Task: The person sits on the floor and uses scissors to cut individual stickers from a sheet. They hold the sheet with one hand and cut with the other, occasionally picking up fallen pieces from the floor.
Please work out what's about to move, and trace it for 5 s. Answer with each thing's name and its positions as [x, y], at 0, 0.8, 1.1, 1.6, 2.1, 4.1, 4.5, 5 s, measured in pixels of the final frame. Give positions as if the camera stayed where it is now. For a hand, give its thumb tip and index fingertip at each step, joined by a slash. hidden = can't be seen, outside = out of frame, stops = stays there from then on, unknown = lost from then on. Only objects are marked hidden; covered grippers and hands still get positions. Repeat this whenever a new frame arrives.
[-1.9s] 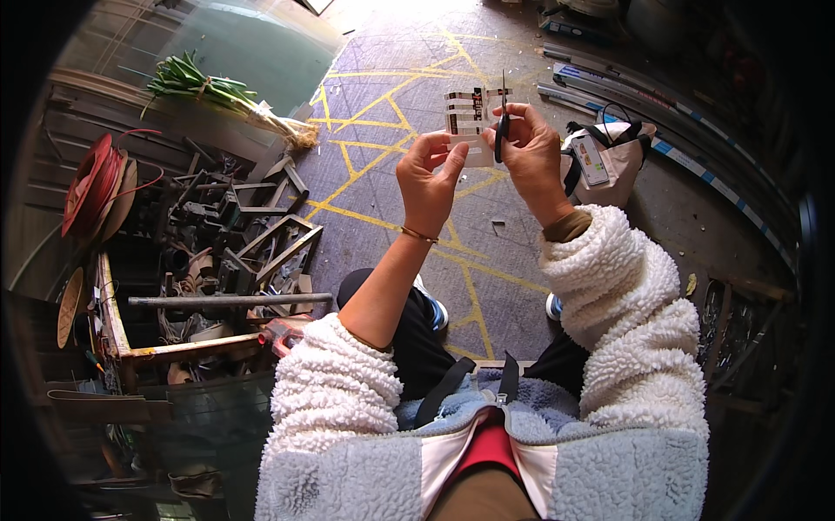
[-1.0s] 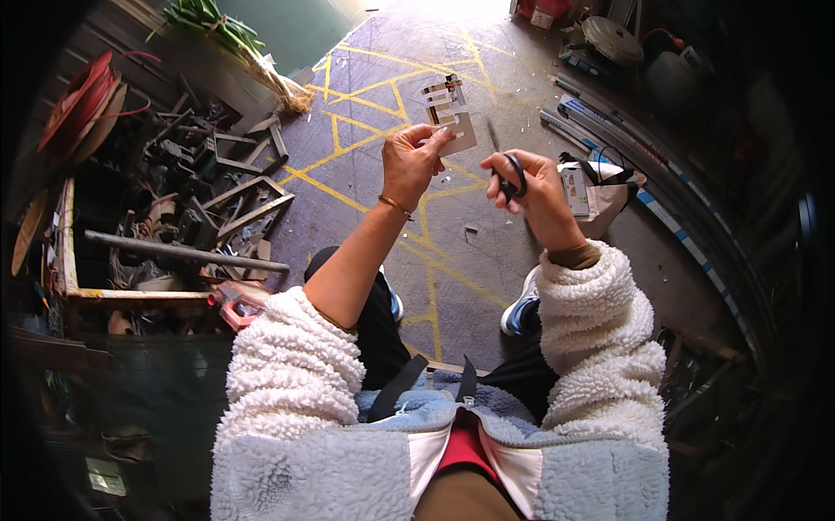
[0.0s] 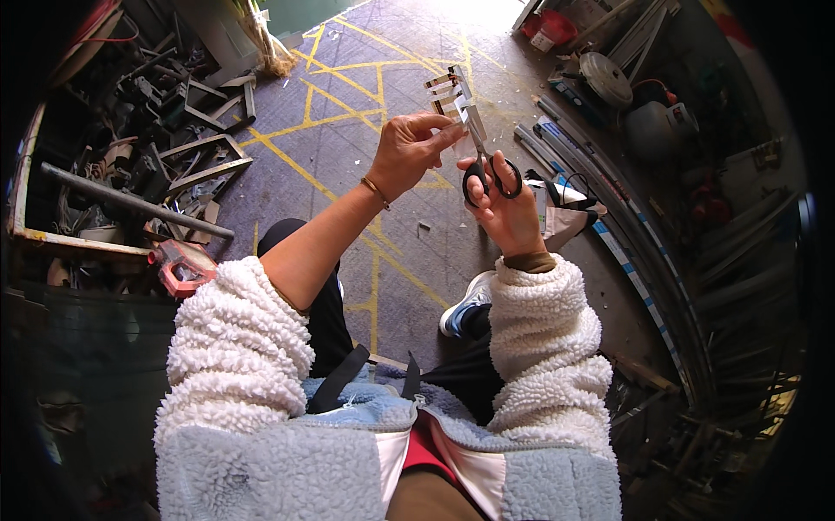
printed sticker sheet with cut slots: [451, 102] [459, 108] [458, 107] [476, 141] [497, 126] [472, 125] stops
black-handled scissors: [484, 159] [483, 163] [481, 162] [509, 151] [529, 150] [459, 170] stops
left hand: [458, 130]/[462, 130] [449, 129]/[455, 133] [445, 127]/[450, 134] [460, 150]/[463, 159] [471, 173]/[467, 156] [441, 126]/[437, 122] stops
right hand: [503, 153]/[465, 165] [496, 155]/[464, 171] [491, 158]/[462, 173] [488, 156]/[499, 143] [506, 143]/[522, 138] [450, 169]/[442, 173] stops

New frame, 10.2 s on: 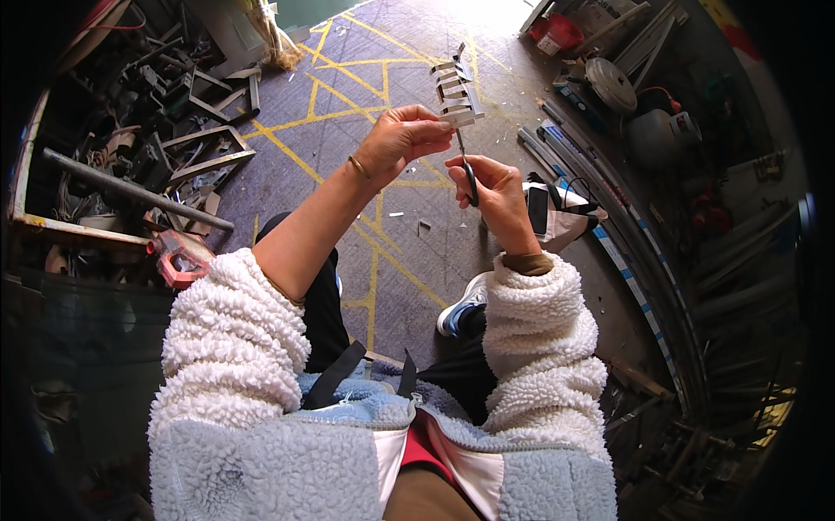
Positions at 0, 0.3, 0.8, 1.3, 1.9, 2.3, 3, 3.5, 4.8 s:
printed sticker sheet with cut slots: [455, 94] [450, 95] [484, 115] [466, 131] [459, 144] [461, 147] [448, 125] [450, 127] [469, 156]
black-handled scissors: [466, 164] [466, 166] [522, 148] [507, 146] [505, 147] [509, 146] [499, 152] [506, 154] [521, 152]
left hand: [443, 125]/[443, 124] [443, 122]/[440, 122] [458, 147]/[449, 148] [466, 144]/[457, 131] [458, 178]/[466, 146] [461, 166]/[461, 149] [452, 142]/[450, 130] [447, 143]/[452, 130] [447, 130]/[453, 147]
right hand: [453, 169]/[447, 167] [452, 172]/[448, 171] [498, 142]/[515, 134] [484, 145]/[497, 132] [482, 146]/[494, 135] [485, 146]/[493, 139] [479, 154]/[484, 146] [484, 156]/[490, 145] [501, 147]/[510, 142]

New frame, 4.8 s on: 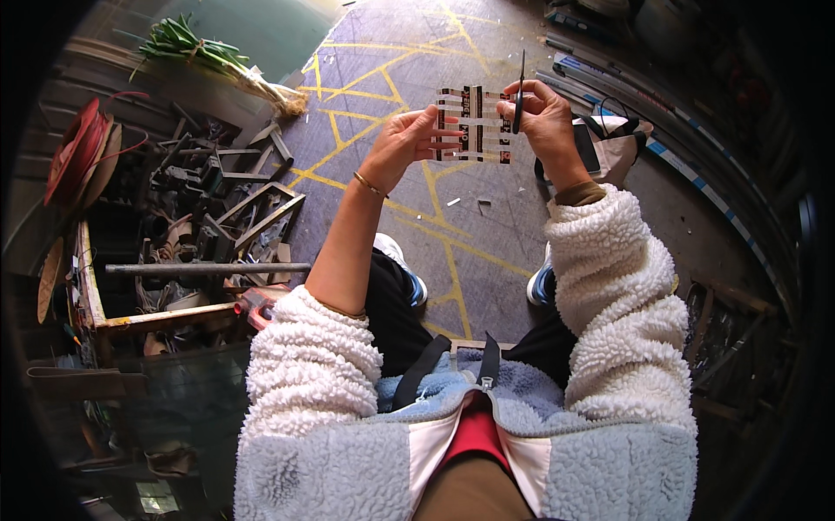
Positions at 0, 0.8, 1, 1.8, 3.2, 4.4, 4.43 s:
printed sticker sheet with cut slots: [472, 125] [467, 128] [452, 116] [445, 123] [471, 129] stops
black-handled scissors: [519, 99] [517, 104] [517, 106] [518, 202] [469, 249] stops
left hand: [437, 112]/[455, 123] [442, 125]/[436, 129] [429, 120]/[425, 122] [425, 127]/[419, 130] [454, 127]/[446, 130] stops
right hand: [497, 104]/[504, 94] [495, 108]/[505, 100] [498, 118]/[511, 107] [512, 202]/[513, 209] [467, 245]/[467, 249] stops

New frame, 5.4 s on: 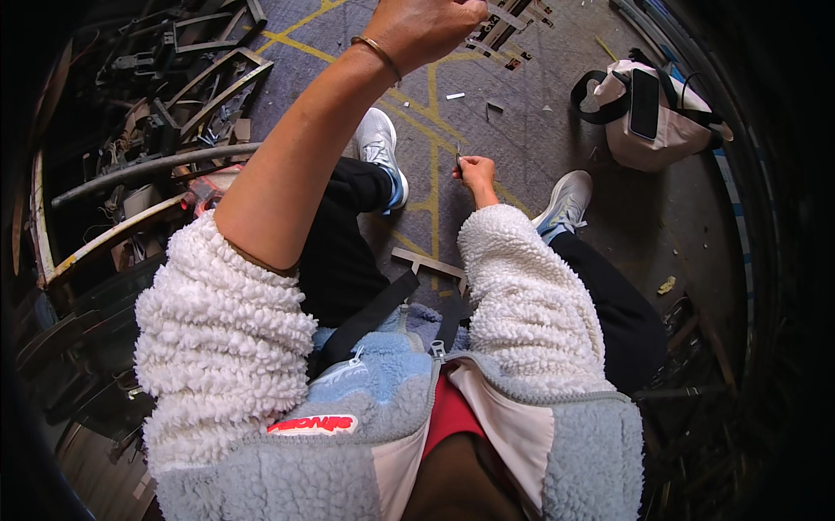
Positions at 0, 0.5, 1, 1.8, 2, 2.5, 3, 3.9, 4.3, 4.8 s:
printed sticker sheet with cut slots: [509, 23] [512, 26] [512, 27] [517, 28] [514, 28] [514, 27] [514, 29] [512, 19] [509, 9] outside
black-handled scissors: [459, 160] [461, 162] [456, 165] [448, 172] [459, 174] [455, 176] [454, 177] [452, 170] [446, 172] [455, 175]
left hand: [478, 3]/[463, 8] [482, 6]/[467, 8] [482, 7]/[467, 9] [484, 7]/[467, 8] [484, 8]/[467, 6] [484, 7]/[465, 4] [485, 8]/[466, 5] [490, 4]/[480, 5] outside outside
right hand: [460, 157]/[458, 161] [459, 159]/[459, 164] [455, 163]/[456, 168] [447, 172]/[453, 175] [458, 173]/[463, 176] [455, 180]/[461, 181] [454, 179]/[461, 180] [454, 168]/[460, 171] [447, 173]/[455, 176] [450, 176]/[461, 180]

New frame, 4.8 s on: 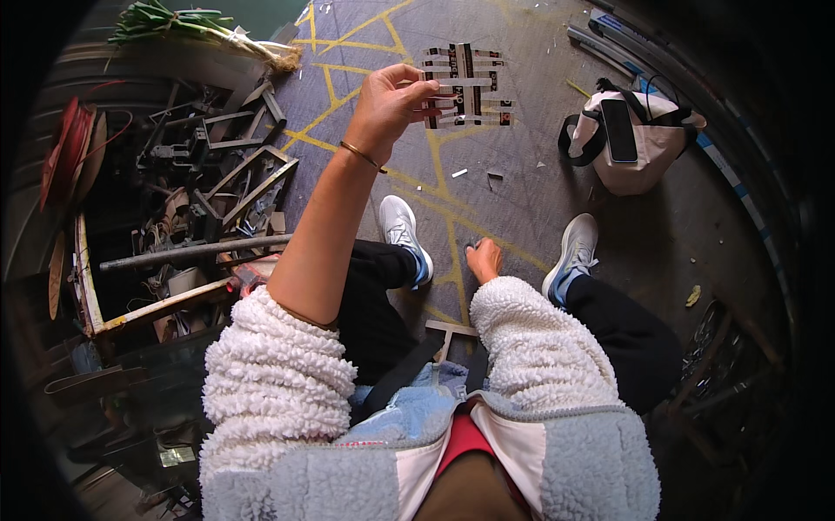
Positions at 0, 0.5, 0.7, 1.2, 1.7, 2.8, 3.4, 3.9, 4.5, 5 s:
printed sticker sheet with cut slots: [466, 85] [472, 51] [481, 47] [502, 59] [498, 62] [489, 64] [482, 70] [474, 64] [479, 63] [490, 74]
black-handled scissors: [472, 245] [535, 132] [591, 63] [611, 56] [588, 62] [577, 54] [535, 59] [505, 69] [546, 58] [547, 55]
left hand: [437, 82]/[432, 86] [433, 58]/[433, 62] [438, 57]/[439, 59] [449, 64]/[451, 67] [457, 60]/[461, 64] [445, 67]/[450, 67] [450, 70]/[459, 70] [459, 73]/[459, 73] [453, 70]/[457, 66] [463, 76]/[464, 72]
right hand: [468, 246]/[479, 249] [526, 120]/[525, 128] [598, 43]/[570, 61] [584, 62]/[582, 36] [552, 76]/[567, 45] [542, 62]/[558, 43] [506, 72]/[521, 51] [479, 86]/[491, 57] [510, 58]/[527, 39] [512, 52]/[532, 38]

